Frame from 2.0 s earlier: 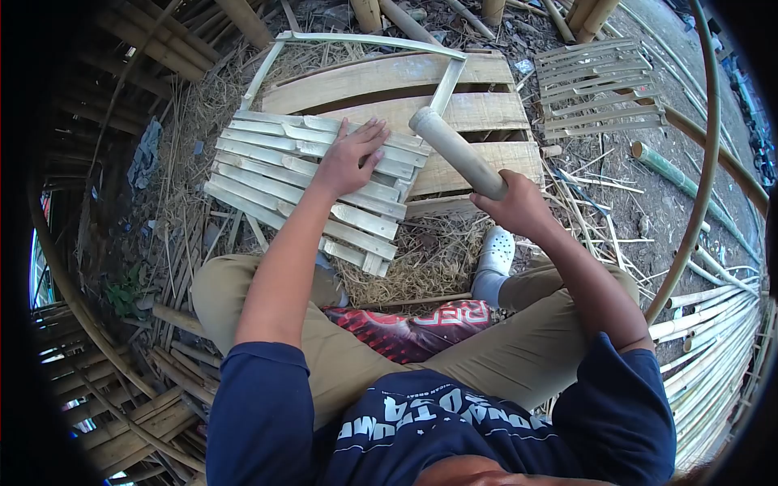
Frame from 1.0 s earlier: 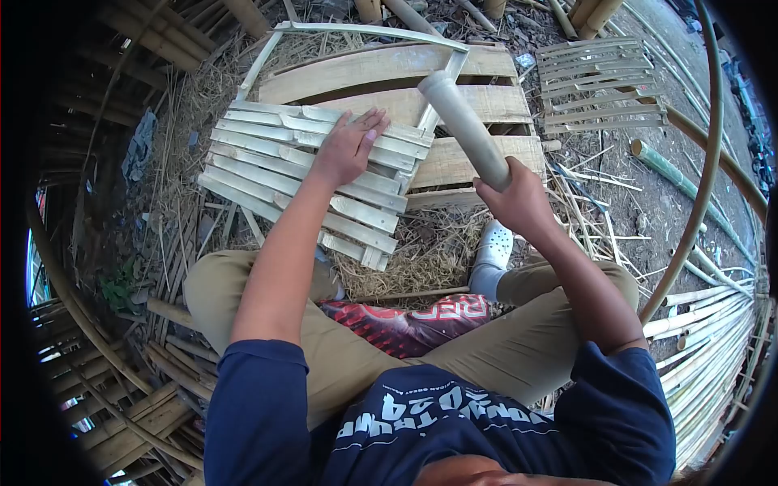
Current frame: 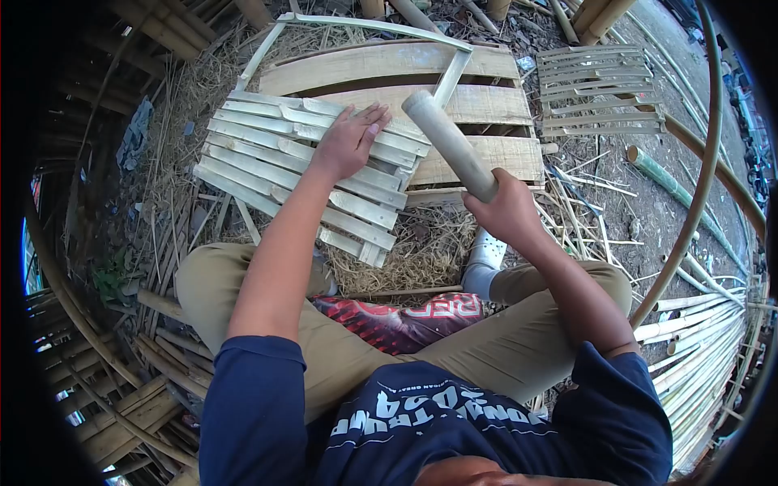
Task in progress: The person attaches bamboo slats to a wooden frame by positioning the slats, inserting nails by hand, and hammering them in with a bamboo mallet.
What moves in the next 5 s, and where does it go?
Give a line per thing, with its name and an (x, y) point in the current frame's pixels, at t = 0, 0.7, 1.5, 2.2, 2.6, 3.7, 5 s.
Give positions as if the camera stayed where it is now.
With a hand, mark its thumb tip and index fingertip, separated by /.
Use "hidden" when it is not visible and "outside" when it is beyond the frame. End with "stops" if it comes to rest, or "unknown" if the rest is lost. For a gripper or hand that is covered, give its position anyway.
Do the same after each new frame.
bamboo tube mallet: (452, 147) (452, 155) (456, 151) (460, 141) (467, 135) (457, 134) (488, 116)
right hand: (467, 196)/(490, 187) (466, 195)/(491, 188) (466, 198)/(491, 190) (463, 188)/(487, 185) (465, 183)/(489, 184) (455, 192)/(478, 186) (474, 169)/(494, 173)

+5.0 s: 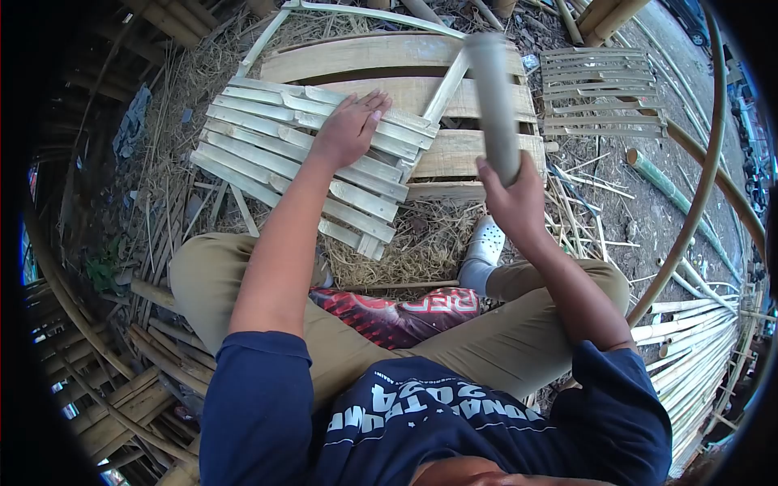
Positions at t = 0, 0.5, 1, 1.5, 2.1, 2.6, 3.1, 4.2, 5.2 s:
bamboo tube mallet: (496, 111) (460, 137) (456, 130) (471, 122) (457, 149) (479, 138) (522, 144) (437, 163) (465, 155)
right hand: (480, 163)/(499, 168) (461, 186)/(485, 184) (460, 181)/(483, 181) (466, 172)/(486, 175) (458, 199)/(480, 196) (464, 192)/(483, 192) (498, 163)/(497, 175) (448, 195)/(466, 196) (455, 171)/(461, 190)

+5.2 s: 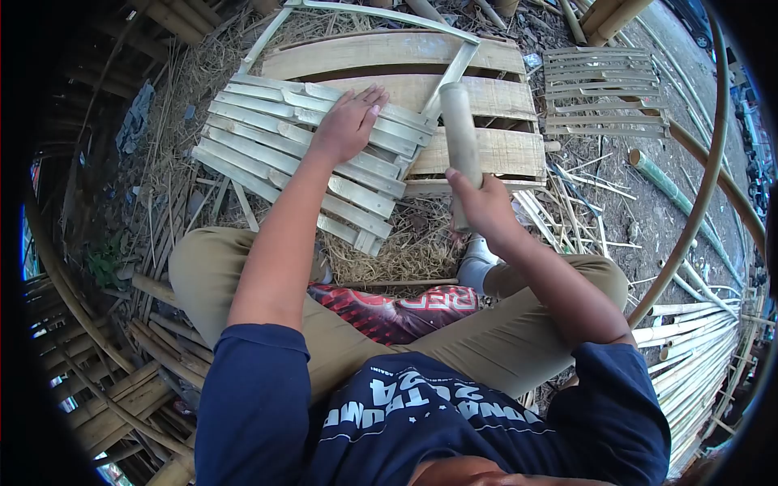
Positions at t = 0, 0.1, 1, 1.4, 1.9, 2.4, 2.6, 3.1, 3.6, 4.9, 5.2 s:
bamboo tube mallet: (462, 152) (487, 136) (458, 148) (472, 145) (466, 145) (455, 148) (463, 144) (454, 147) (457, 151) (463, 139) (457, 146)
right hand: (452, 168)/(458, 188) (466, 154)/(465, 174) (482, 197)/(501, 173) (483, 188)/(506, 176) (478, 192)/(501, 182) (465, 195)/(490, 182) (470, 191)/(496, 181) (470, 189)/(494, 183) (468, 193)/(493, 182) (461, 185)/(489, 183) (461, 188)/(488, 186)

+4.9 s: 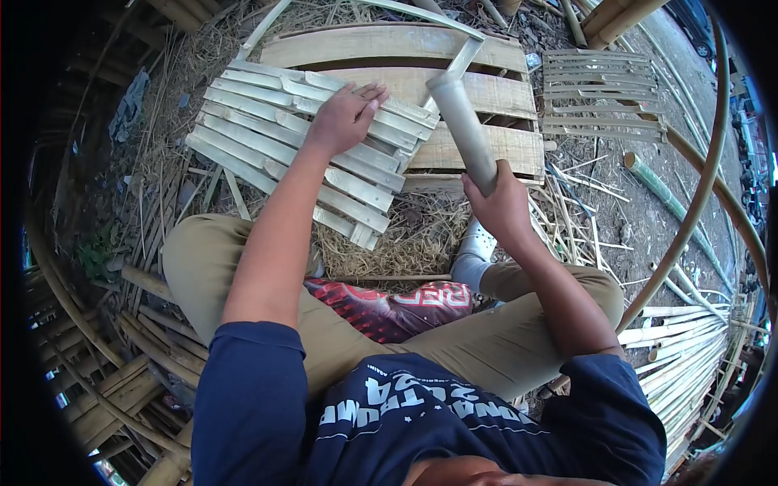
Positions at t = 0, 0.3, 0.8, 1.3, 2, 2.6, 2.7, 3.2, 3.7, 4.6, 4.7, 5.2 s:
bamboo tube mallet: (466, 134) (458, 141) (467, 138) (538, 120) (465, 125) (472, 136) (465, 145) (460, 139) (540, 118) (455, 145) (473, 129) (517, 118)
right hand: (462, 180)/(489, 179) (462, 183)/(488, 182) (473, 183)/(498, 178) (492, 160)/(505, 161) (472, 178)/(494, 168) (478, 190)/(498, 180) (476, 190)/(498, 181) (465, 191)/(488, 180) (498, 159)/(517, 160) (470, 187)/(491, 175) (473, 180)/(497, 169) (485, 165)/(505, 164)

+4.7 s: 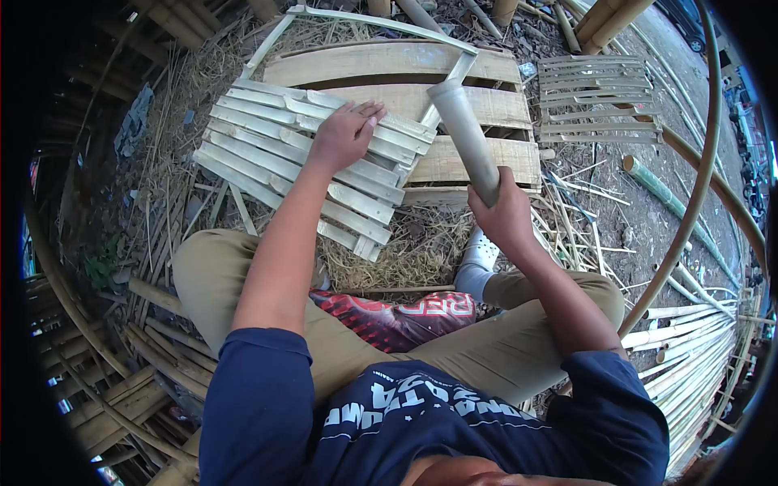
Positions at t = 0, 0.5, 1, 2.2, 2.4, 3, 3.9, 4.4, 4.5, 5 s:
bamboo tube mallet: (468, 142) (509, 130) (446, 161) (453, 167) (447, 167) (458, 156) stops
right hand: (470, 191)/(493, 180) (480, 176)/(500, 175) (459, 206)/(481, 191) (470, 214)/(485, 193) (449, 209)/(460, 187) (462, 200)/(477, 195) (470, 206)/(491, 188) (471, 192)/(493, 184) (468, 195)/(490, 187) (472, 189)/(497, 178)

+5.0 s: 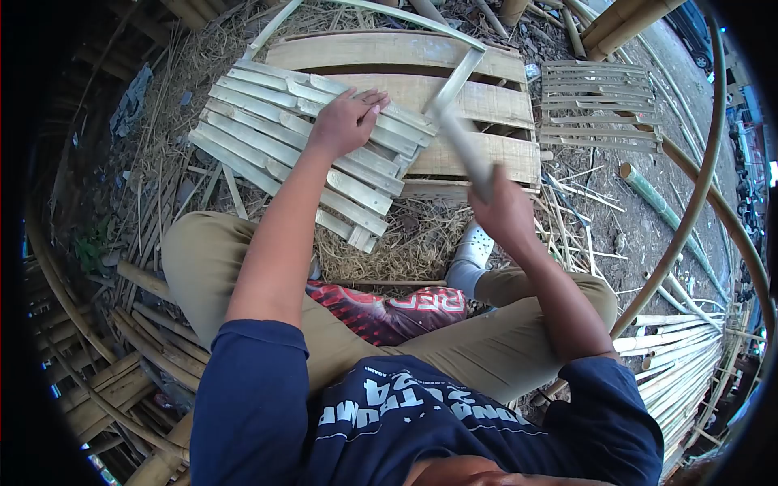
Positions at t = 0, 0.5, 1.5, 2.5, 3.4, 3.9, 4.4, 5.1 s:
bamboo tube mallet: (466, 152) (517, 127) (492, 129) (451, 156) (470, 145) (447, 168) (475, 148) (475, 152)
right hand: (473, 184)/(498, 175) (485, 164)/(514, 154) (475, 173)/(499, 165) (458, 199)/(482, 186) (463, 196)/(484, 178) (468, 225)/(478, 200) (474, 209)/(486, 195) (473, 214)/(490, 201)

